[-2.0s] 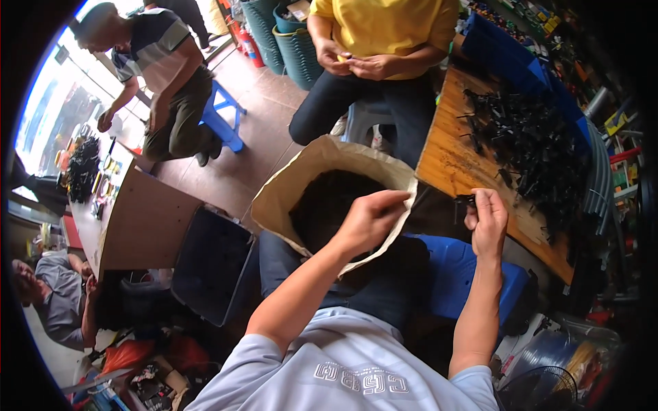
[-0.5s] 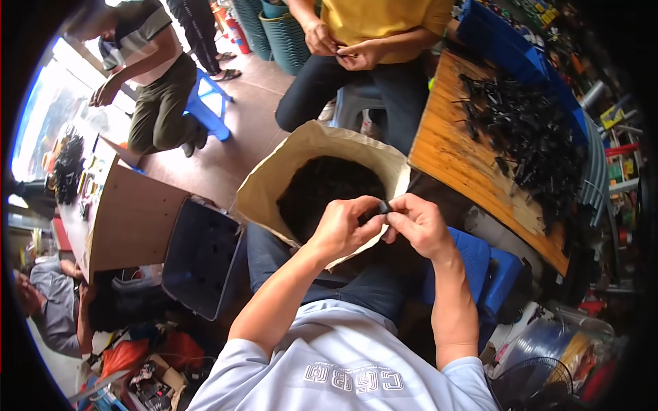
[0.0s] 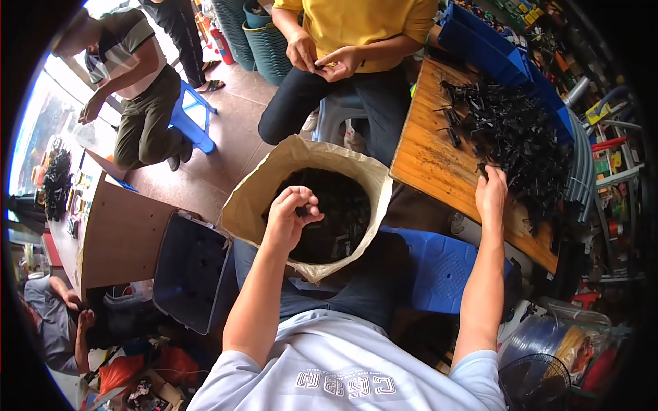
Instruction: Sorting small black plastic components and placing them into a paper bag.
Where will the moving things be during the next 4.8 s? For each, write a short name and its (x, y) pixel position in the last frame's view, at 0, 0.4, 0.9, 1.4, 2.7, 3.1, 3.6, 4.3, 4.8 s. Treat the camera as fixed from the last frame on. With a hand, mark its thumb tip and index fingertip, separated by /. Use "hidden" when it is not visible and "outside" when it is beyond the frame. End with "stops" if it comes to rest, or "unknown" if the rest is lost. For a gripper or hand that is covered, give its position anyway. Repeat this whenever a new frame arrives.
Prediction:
small black plastic component: (483, 171) (434, 203) (364, 206) (371, 215) (359, 210) (314, 213) hidden hidden hidden
small black plastic component: hidden hidden hidden hidden hidden (456, 140) (394, 195) (375, 206) (356, 203)
left hand: (306, 193)/(310, 191) (365, 205)/(367, 193) (368, 219)/(359, 199) (374, 236)/(368, 205) (357, 222)/(357, 210) (312, 199)/(318, 194) (386, 208)/(382, 186) (370, 206)/(367, 204) (351, 202)/(358, 198)
right hand: (483, 175)/(487, 164) (444, 196)/(444, 184) (379, 205)/(372, 200) (386, 204)/(377, 198) (370, 215)/(365, 214) (455, 145)/(460, 137) (416, 194)/(410, 187) (382, 206)/(380, 199) (363, 207)/(358, 204)

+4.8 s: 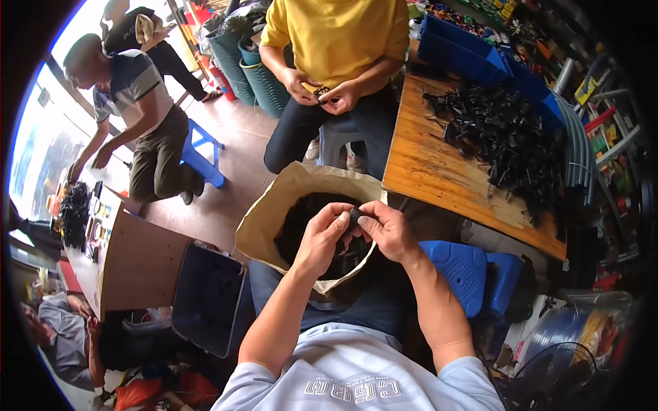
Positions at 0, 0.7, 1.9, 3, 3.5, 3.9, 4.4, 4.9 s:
small black plastic component: (354, 216) (325, 213) hidden hidden hidden hidden hidden hidden
small black plastic component: hidden hidden (423, 190) (358, 224) (369, 220) (347, 224) (324, 228) hidden
left hand: (348, 214)/(355, 211) (330, 219)/(331, 208) (349, 226)/(340, 225) (352, 225)/(353, 223) (369, 233)/(359, 227) (342, 212)/(352, 201) (321, 208)/(327, 208) (326, 218)/(326, 215)
right hand: (360, 219)/(356, 217) (430, 187)/(438, 176) (431, 171)/(431, 175) (364, 227)/(359, 222) (373, 224)/(371, 225) (426, 183)/(428, 173) (475, 183)/(484, 176) (463, 191)/(464, 184)

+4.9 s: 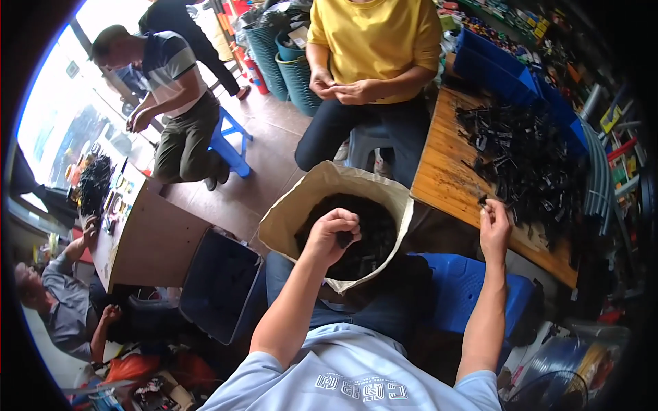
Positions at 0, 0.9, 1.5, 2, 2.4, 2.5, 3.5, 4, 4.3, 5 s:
small black plastic component: (483, 201) (401, 229) (395, 233) (390, 233) (386, 234) (386, 233) (387, 245) (379, 242) (350, 248) (334, 238)
left hand: (351, 221)/(352, 218) (405, 234)/(397, 218) (395, 236)/(390, 233) (389, 237)/(388, 235) (386, 245)/(382, 236) (387, 244)/(383, 234) (385, 256)/(385, 247) (380, 252)/(385, 235) (353, 231)/(361, 221) (329, 226)/(333, 217)
right hand: (484, 209)/(486, 202) (416, 224)/(416, 223) (402, 233)/(400, 228) (397, 233)/(394, 229) (390, 235)/(390, 232) (390, 234)/(390, 230) (389, 252)/(393, 254) (384, 246)/(386, 248) (395, 234)/(395, 230) (479, 180)/(483, 174)

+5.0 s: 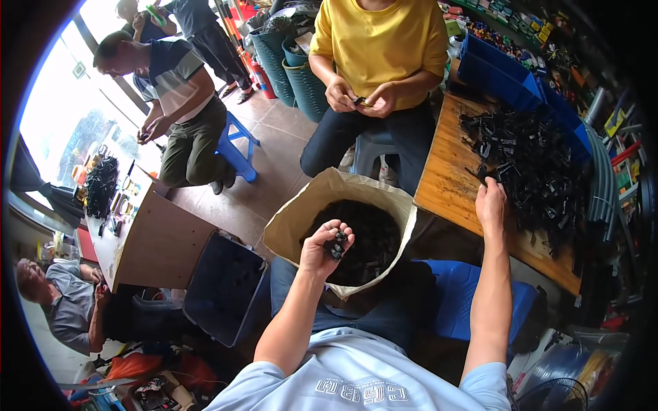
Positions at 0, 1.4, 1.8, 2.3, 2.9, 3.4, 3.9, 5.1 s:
small black plastic component: (481, 177) (395, 240) (391, 248) (384, 223) (394, 235) (384, 231) (371, 231) hidden
left hand: (333, 231)/(337, 222) (393, 249)/(395, 236) (387, 255)/(386, 243) (382, 232)/(380, 216) (386, 235)/(395, 236) (383, 233)/(385, 228) (362, 223)/(367, 213) (386, 203)/(390, 205)
right hand: (482, 185)/(486, 179) (398, 244)/(401, 246) (395, 251)/(395, 254) (391, 236)/(396, 232) (403, 230)/(403, 233) (391, 232)/(390, 230) (382, 234)/(379, 230) (462, 198)/(453, 201)

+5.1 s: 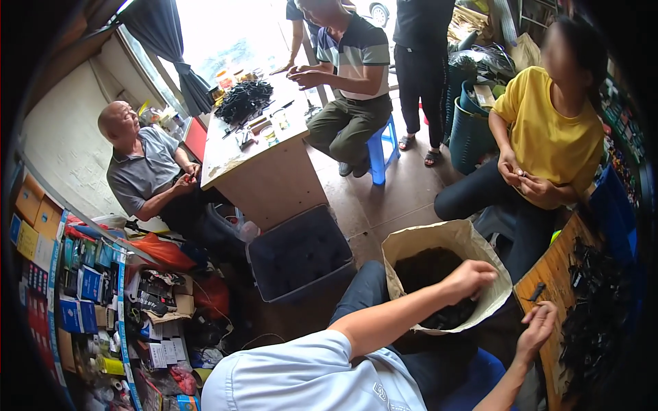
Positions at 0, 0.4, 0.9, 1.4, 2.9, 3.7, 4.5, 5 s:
small black plastic component: (537, 294) (504, 298) (494, 307) (492, 287) (441, 273) hidden hidden hidden
small black plastic component: hidden hidden hidden hidden (561, 315) (502, 300) (497, 304) (478, 305)
left hand: (495, 276)/(494, 280) (500, 301)/(496, 306) (488, 315)/(489, 305) (487, 287)/(489, 286) (447, 252)/(446, 259) (497, 303)/(500, 297) (493, 303)/(494, 300) (474, 313)/(478, 303)
right hand: (545, 307)/(538, 305) (506, 302)/(502, 306) (494, 312)/(492, 316) (485, 307)/(489, 304) (557, 320)/(562, 318) (507, 306)/(507, 297) (496, 307)/(495, 309) (478, 311)/(475, 306)

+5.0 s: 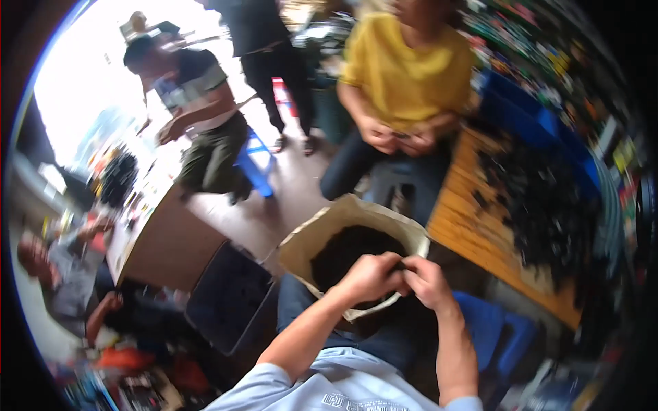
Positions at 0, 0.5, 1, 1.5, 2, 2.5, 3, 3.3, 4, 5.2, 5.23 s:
small black plastic component: (401, 266) (336, 255) (349, 249) (360, 254) hidden hidden hidden hidden hidden hidden hidden
small black plastic component: hidden hidden hidden (514, 229) (508, 220) (496, 218) (426, 255) (425, 251) (396, 237) hidden hidden
left hand: (401, 276)/(400, 264) (341, 231)/(347, 232) (350, 226)/(353, 227) (366, 231)/(366, 233) (384, 239)/(388, 235) (401, 243)/(404, 239) (420, 257)/(418, 242) (420, 259)/(419, 248) (393, 239)/(395, 241) (398, 263)/(398, 255) (397, 263)/(398, 255)
right hand: (405, 272)/(400, 269) (516, 232)/(523, 228) (514, 230)/(520, 217) (509, 231)/(513, 223) (515, 221)/(513, 213) (505, 222)/(503, 212) (439, 251)/(433, 248) (436, 248)/(429, 245) (598, 350)/(596, 323) (407, 257)/(403, 254) (406, 257)/(403, 253)

